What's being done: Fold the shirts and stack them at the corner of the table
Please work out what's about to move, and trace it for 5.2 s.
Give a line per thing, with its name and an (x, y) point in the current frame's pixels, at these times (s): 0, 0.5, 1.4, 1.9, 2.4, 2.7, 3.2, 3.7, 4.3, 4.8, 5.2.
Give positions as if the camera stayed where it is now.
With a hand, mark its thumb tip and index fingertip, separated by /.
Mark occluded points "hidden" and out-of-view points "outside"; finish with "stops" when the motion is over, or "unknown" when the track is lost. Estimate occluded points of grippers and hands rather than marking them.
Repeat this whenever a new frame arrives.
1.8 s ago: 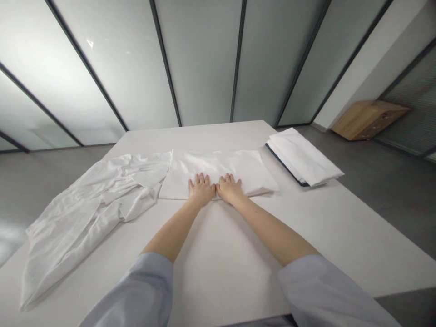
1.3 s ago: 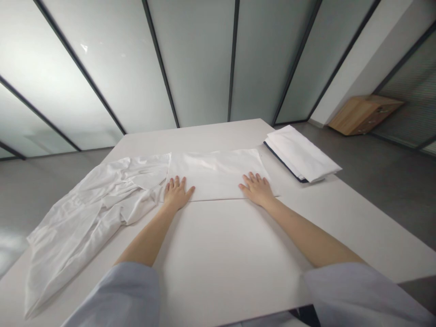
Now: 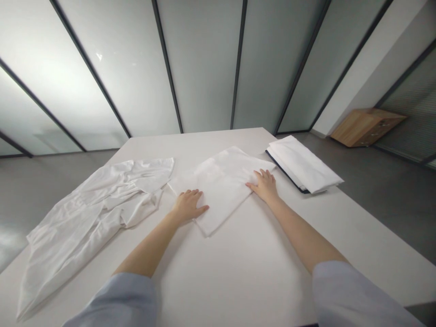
folded white shirt: (221, 182) (223, 185) (220, 187) (220, 191) (219, 190) (218, 191) (218, 190) (214, 149) (213, 174) stops
left hand: (207, 205)/(204, 192) (210, 207)/(208, 193) (201, 184)/(195, 180) (200, 180)/(194, 174) (194, 178)/(194, 172) (198, 186)/(197, 175) (194, 184)/(193, 183) (185, 143)/(185, 137) (187, 194)/(192, 183) (188, 188)/(189, 182) (191, 192)/(191, 178)
right hand: (248, 183)/(252, 172) (238, 190)/(237, 182) (240, 179)/(242, 175) (241, 178)/(239, 174) (244, 180)/(239, 174) (243, 187)/(237, 177) (244, 184)/(241, 183) (247, 140)/(245, 135) (241, 193)/(233, 182) (242, 193)/(236, 181) (242, 188)/(237, 181)

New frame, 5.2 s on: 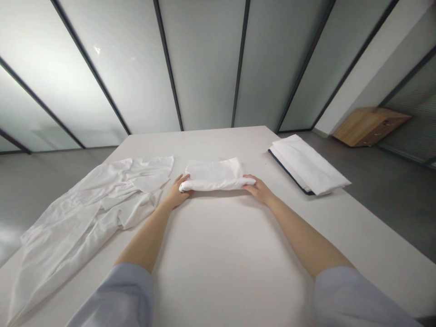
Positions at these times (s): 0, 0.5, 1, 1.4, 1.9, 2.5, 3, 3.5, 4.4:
folded white shirt: (215, 176) (216, 177) (216, 177) (216, 180) (215, 182) (214, 185) stops
left hand: (191, 192)/(191, 178) (191, 187)/(193, 181) (187, 179)/(188, 185) (185, 178)/(184, 189) (181, 178)/(182, 183) (184, 186)/(187, 176) (178, 185)/(180, 181) (178, 184)/(177, 181) (184, 180)/(183, 178)
right hand: (243, 188)/(238, 181) (242, 190)/(237, 180) (243, 181)/(239, 181) (244, 177)/(247, 188) (242, 176)/(245, 189) (245, 178)/(249, 187) (244, 178)/(249, 187) (244, 178)/(249, 187) (245, 179)/(245, 171)

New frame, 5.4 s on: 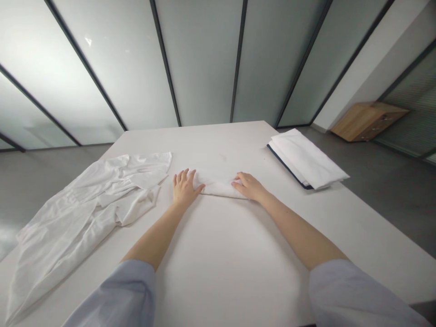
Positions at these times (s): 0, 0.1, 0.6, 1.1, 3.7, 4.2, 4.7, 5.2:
folded white shirt: (217, 184) (217, 185) (218, 186) (218, 187) (298, 154) (302, 153) (306, 152) (314, 151)
left hand: (202, 185)/(195, 172) (200, 184)/(194, 171) (184, 176)/(179, 170) (185, 175)/(180, 170) (199, 178)/(200, 175) (198, 178)/(199, 175) (198, 178)/(199, 175) (198, 183)/(199, 180)
right hand: (233, 184)/(234, 180) (232, 185)/(235, 179) (231, 188)/(239, 186) (232, 190)/(236, 184) (311, 147)/(317, 152) (310, 148)/(314, 152) (312, 148)/(320, 147) (255, 164)/(254, 162)

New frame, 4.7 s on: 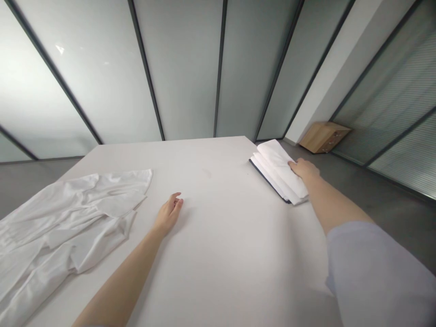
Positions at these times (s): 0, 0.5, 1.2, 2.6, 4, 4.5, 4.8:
white button-up shirt: (58, 231) (58, 231) (58, 231) (76, 227) (193, 201) (195, 203) (198, 212)
left hand: (181, 199)/(182, 195) (181, 204)/(183, 200) (174, 206)/(171, 197) (145, 195)/(135, 199) (180, 204)/(176, 199) (183, 205)/(174, 196) (185, 209)/(175, 201)
right hand: (288, 163)/(294, 162) (239, 180)/(238, 178) (222, 198)/(220, 191) (220, 198)/(219, 192) (218, 201)/(220, 196) (217, 198)/(224, 188) (218, 202)/(225, 199)

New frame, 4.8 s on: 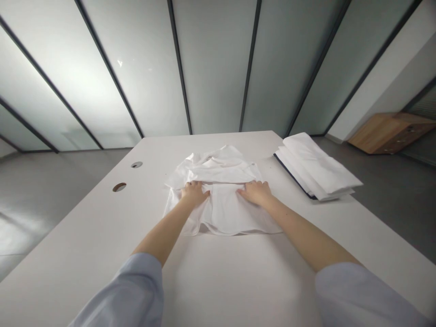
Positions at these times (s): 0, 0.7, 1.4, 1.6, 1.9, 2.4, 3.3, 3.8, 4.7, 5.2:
white button-up shirt: (219, 190) (216, 195) (213, 198) (215, 198) (215, 198) (213, 198) (215, 213) (216, 217) (216, 219) (218, 211)
left hand: (208, 191)/(200, 185) (211, 189)/(208, 172) (160, 164)/(148, 159) (193, 175)/(192, 165) (207, 183)/(208, 176) (190, 174)/(180, 167) (198, 173)/(194, 164) (186, 171)/(177, 169) (202, 179)/(198, 178) (199, 171)/(204, 164)
right hand: (238, 190)/(246, 189) (233, 176)/(231, 178) (222, 167)/(220, 172) (260, 151)/(257, 152) (289, 155)/(291, 146) (239, 190)/(241, 180) (235, 193)/(236, 183) (243, 194)/(249, 184) (239, 177)/(239, 177) (226, 167)/(224, 163)

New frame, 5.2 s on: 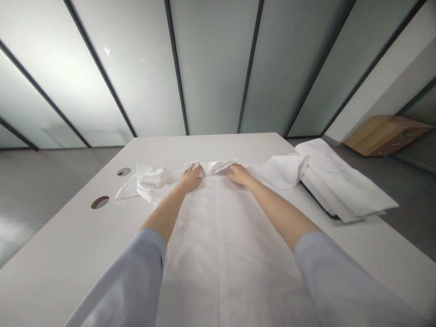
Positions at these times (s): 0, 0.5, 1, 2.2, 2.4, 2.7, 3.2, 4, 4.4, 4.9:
left hand: (198, 178)/(203, 170) (210, 187)/(206, 176) (205, 190)/(195, 176) (201, 198)/(188, 186) stops
right hand: (229, 174)/(226, 169) (231, 197)/(230, 185) (237, 197)/(243, 185) (245, 195)/(246, 187) (245, 195)/(247, 187) unknown

